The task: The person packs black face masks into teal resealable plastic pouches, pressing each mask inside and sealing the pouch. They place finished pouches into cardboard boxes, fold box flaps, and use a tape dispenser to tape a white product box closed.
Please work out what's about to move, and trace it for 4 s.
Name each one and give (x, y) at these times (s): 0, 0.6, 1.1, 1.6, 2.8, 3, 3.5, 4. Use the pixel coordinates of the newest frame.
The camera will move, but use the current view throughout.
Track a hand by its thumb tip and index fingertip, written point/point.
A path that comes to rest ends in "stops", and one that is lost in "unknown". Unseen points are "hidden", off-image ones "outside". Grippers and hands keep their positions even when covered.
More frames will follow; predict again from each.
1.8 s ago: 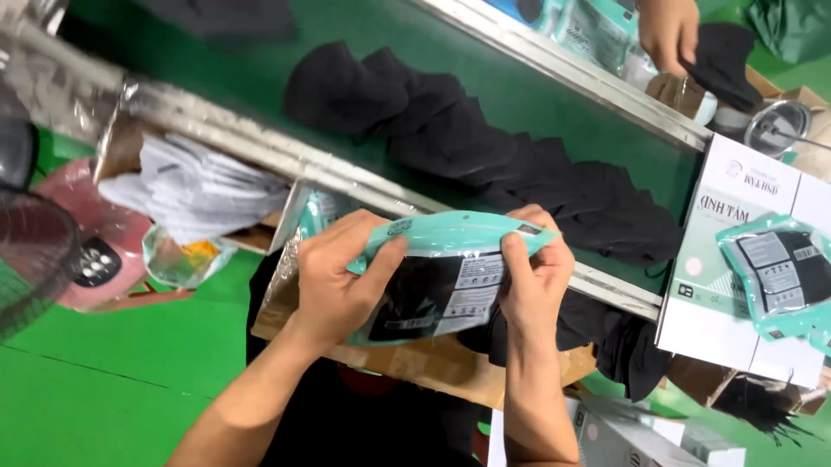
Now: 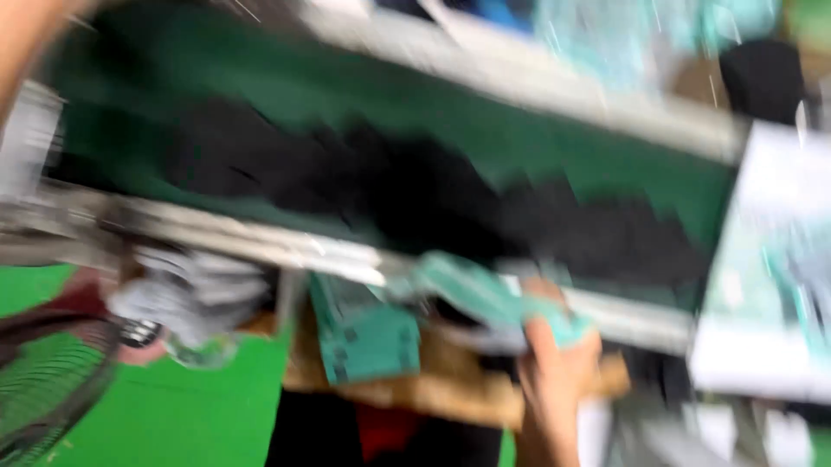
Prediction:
teal resealable pouch with black masks: (480, 301) outside outside outside outside stops
stack of black face masks: hidden hidden outside hidden (504, 456) outside (515, 464) (502, 425)
left hand: (345, 75)/(352, 100) outside (803, 395)/outside unknown
right hand: (534, 325)/(539, 297) outside outside outside/(696, 462) (715, 275)/(735, 259) (730, 212)/(753, 213) (622, 278)/(643, 236) (536, 461)/(532, 384)

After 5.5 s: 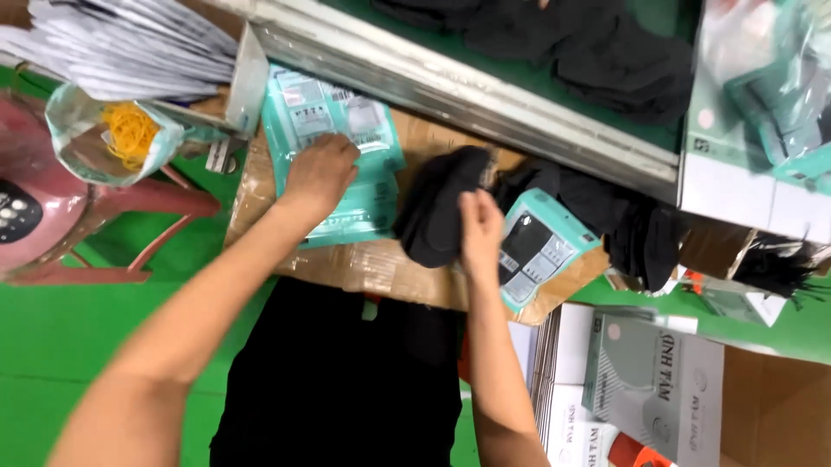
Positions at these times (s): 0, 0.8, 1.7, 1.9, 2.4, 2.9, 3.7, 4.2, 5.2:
teal resealable pouch with black masks: (539, 249) (539, 249) (539, 249) (539, 249) (539, 249) (539, 249) (655, 271) (743, 407) hidden
teal resealable pouch: (331, 119) (430, 136) (516, 150) (515, 150) (477, 233) (504, 302) (578, 325) (711, 436) hidden
stack of black face masks: (439, 205) (420, 223) (533, 197) (541, 163) (452, 236) (483, 303) (548, 319) (690, 431) hidden
stack of black face masks: hidden hidden hidden hidden outside outside (470, 3) (507, 30) (428, 188)
left hand: (358, 163)/(357, 151) (385, 215)/(373, 194) (493, 226)/(490, 208) (481, 228)/(485, 225) (462, 231)/(469, 201) (477, 246)/(472, 240) (562, 65)/(579, 15) (540, 77)/(545, 20) (407, 228)/(391, 170)
right hand: (464, 197)/(461, 196) (449, 205)/(460, 194) (516, 251)/(514, 243) (518, 230)/(514, 222) (471, 245)/(482, 235) (572, 273)/(571, 274) (614, 358)/(641, 346) (732, 406)/(749, 394) (449, 204)/(470, 166)

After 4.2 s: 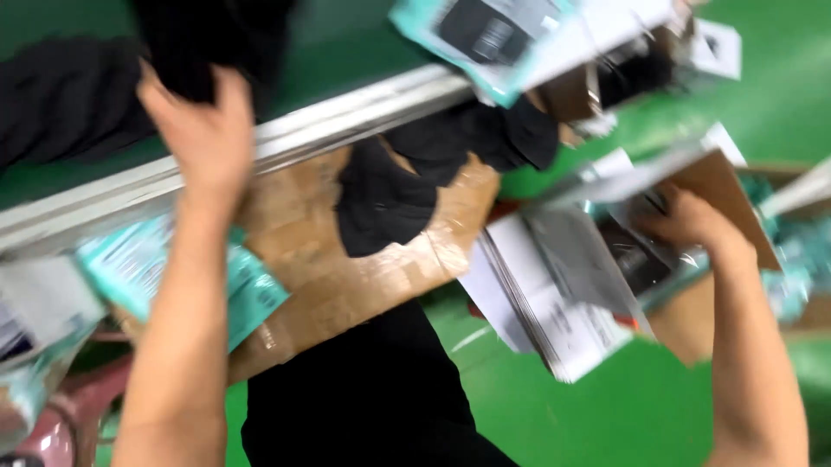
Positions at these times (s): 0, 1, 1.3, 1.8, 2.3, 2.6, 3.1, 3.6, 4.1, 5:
teal resealable pouch: (136, 266) (136, 266) (136, 266) (136, 266) (90, 266) (89, 290) (156, 285) (185, 254) (213, 203) (354, 296)
stack of black face masks: (208, 45) (271, 226) (288, 237) (305, 243) (229, 266) (254, 279) (276, 298) (291, 279) (255, 188) (350, 309)
left hand: (227, 89)/(157, 52) (239, 295)/(174, 267) (268, 293)/(168, 263) (281, 279)/(220, 241) (157, 295)/(155, 286) (141, 311)/(137, 311) (190, 309)/(175, 304) (193, 315)/(161, 296) (312, 305)/(318, 303) (293, 288)/(293, 287)
right hand: (652, 218)/(664, 195) (279, 237)/(268, 193) (279, 256)/(281, 183) (321, 261)/(308, 230) (212, 256)/(209, 246) (233, 270)/(229, 263) (256, 290)/(258, 265) (280, 268)/(286, 249) (291, 264)/(286, 264) (400, 238)/(400, 238)

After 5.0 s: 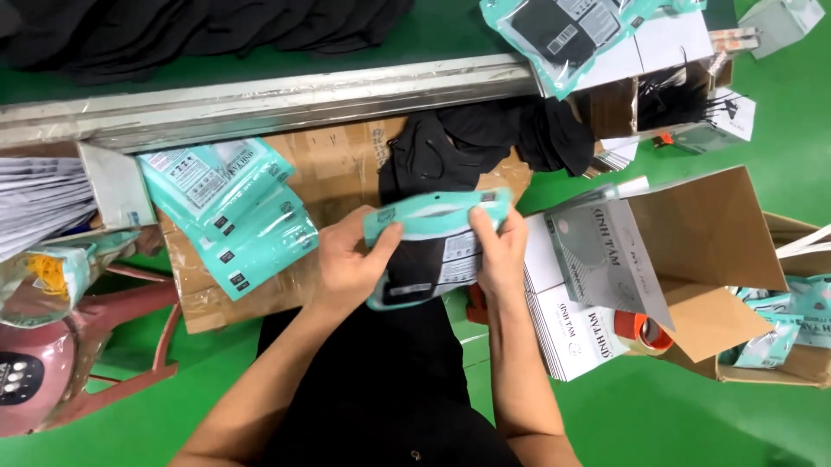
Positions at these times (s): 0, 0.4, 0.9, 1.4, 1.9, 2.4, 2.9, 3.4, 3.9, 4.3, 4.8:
teal resealable pouch: (435, 249) (669, 231) (657, 269) hidden hidden hidden hidden hidden hidden hidden hidden
teal resealable pouch: (212, 179) (212, 179) (212, 179) (212, 179) (212, 179) (212, 179) (212, 179) (203, 180) (204, 182) (244, 165) (284, 167)
stack of black face masks: (418, 266) (633, 235) hidden hidden hidden hidden hidden hidden hidden hidden hidden
stack of black face masks: (325, 19) outside (450, 60) (361, 238) (355, 234) (356, 229) (340, 228) (302, 198) (288, 210) (323, 241) (335, 227)
left hand: (397, 224)/(395, 224) (458, 75)/outside (409, 70)/(452, 39) (370, 268)/(321, 191) (351, 262)/(319, 198) (350, 256)/(338, 215) (358, 246)/(314, 189) (234, 194)/(235, 182) (241, 208)/(237, 201) (303, 224)/(295, 219) (301, 212)/(301, 196)
right hand: (483, 208)/(482, 208) (695, 282)/(711, 265) (654, 238)/(699, 185) (384, 249)/(371, 210) (373, 257)/(392, 181) (402, 227)/(383, 220) (360, 257)/(373, 191) (334, 174)/(332, 154) (301, 192)/(301, 183) (333, 213)/(340, 199) (354, 197)/(368, 175)

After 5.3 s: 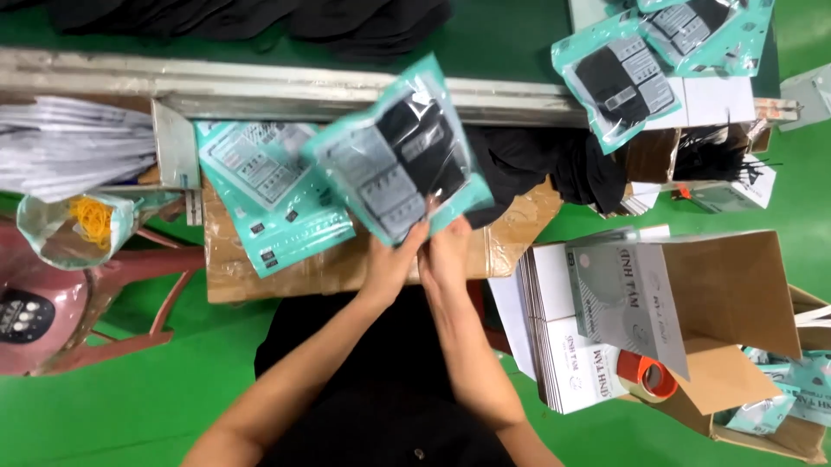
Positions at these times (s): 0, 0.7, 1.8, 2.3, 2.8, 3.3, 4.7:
teal resealable pouch: (396, 153) (481, 247) (742, 293) hidden hidden hidden hidden
teal resealable pouch: (264, 162) (264, 162) (264, 162) (264, 162) (283, 169) (278, 176) (392, 211)
stack of black face masks: (422, 149) (451, 260) hidden hidden hidden hidden hidden
stack of black face masks: hidden (499, 47) (559, 51) (429, 232) (410, 215) (346, 200) (379, 216)
left hand: (423, 229)/(420, 217) (434, 206)/(434, 208) (502, 67)/(540, 41) (423, 263)/(395, 188) (321, 200)/(316, 192) (315, 200)/(318, 191) (417, 264)/(419, 245)
right hand: (429, 204)/(426, 202) (534, 230)/(545, 213) (646, 253)/(719, 220) (425, 259)/(450, 202) (430, 210)/(429, 191) (359, 185)/(355, 178) (427, 222)/(431, 214)

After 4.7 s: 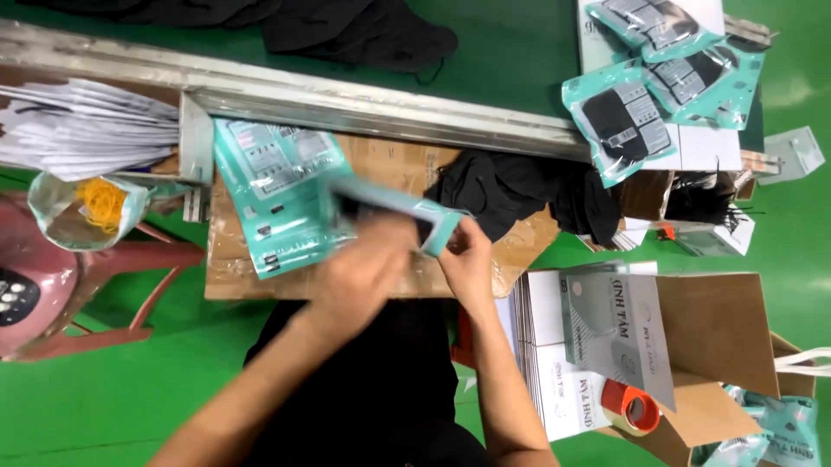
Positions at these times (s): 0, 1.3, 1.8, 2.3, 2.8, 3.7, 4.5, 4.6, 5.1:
teal resealable pouch: (393, 217) (673, 303) (673, 303) hidden hidden hidden hidden hidden hidden
stack of black face masks: (357, 32) (487, 29) (397, 211) (365, 175) (375, 193) (411, 235) (352, 206) (324, 203) (342, 209)
black face mask: hidden (571, 50) (508, 42) (398, 156) (403, 189) hidden hidden hidden hidden
left hand: (416, 268)/(420, 249) (520, 41)/(543, 14) (387, 209)/(383, 173) (351, 176)/(354, 156) (365, 218)/(360, 184) (393, 251)/(381, 188) (301, 197)/(301, 187) (303, 196)/(304, 186) (314, 203)/(318, 187)
right hand: (427, 230)/(431, 223) (675, 307)/(686, 294) (520, 66)/(518, 43) (385, 224)/(370, 208) (436, 222)/(440, 168) (418, 265)/(449, 194) (381, 195)/(376, 185) (356, 189)/(350, 182) (359, 195)/(357, 186)

